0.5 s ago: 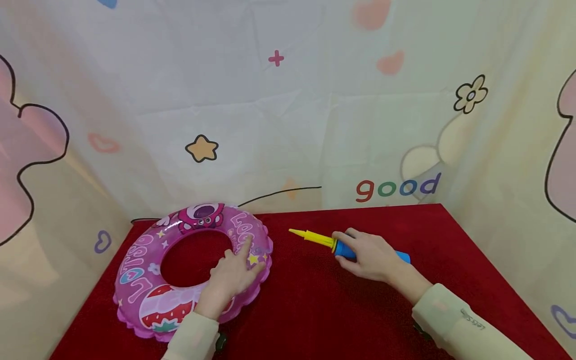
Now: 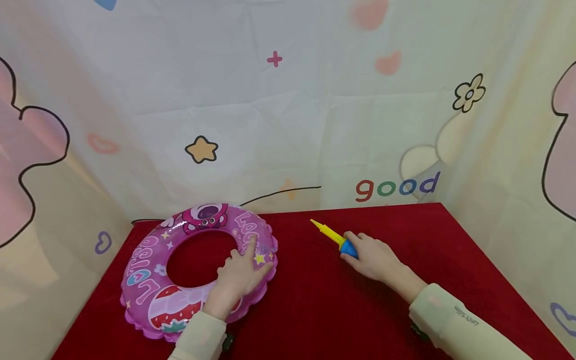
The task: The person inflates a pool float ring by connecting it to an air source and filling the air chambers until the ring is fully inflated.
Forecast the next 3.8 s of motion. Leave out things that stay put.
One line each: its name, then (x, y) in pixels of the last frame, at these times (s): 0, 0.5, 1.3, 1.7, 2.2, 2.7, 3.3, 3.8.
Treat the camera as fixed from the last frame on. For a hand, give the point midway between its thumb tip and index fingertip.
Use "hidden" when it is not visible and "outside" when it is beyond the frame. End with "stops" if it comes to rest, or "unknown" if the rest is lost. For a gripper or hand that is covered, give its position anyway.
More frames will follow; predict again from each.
right hand: (342, 242) (345, 243) (284, 247) (278, 244) (270, 244) (269, 247) (269, 251) (267, 253)

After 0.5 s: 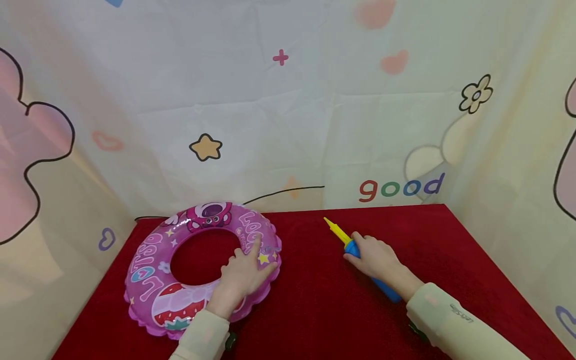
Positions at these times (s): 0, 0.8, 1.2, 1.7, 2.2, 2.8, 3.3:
right hand: (348, 244) (288, 246) (281, 243) (273, 243) (272, 246) (272, 250) (270, 252)

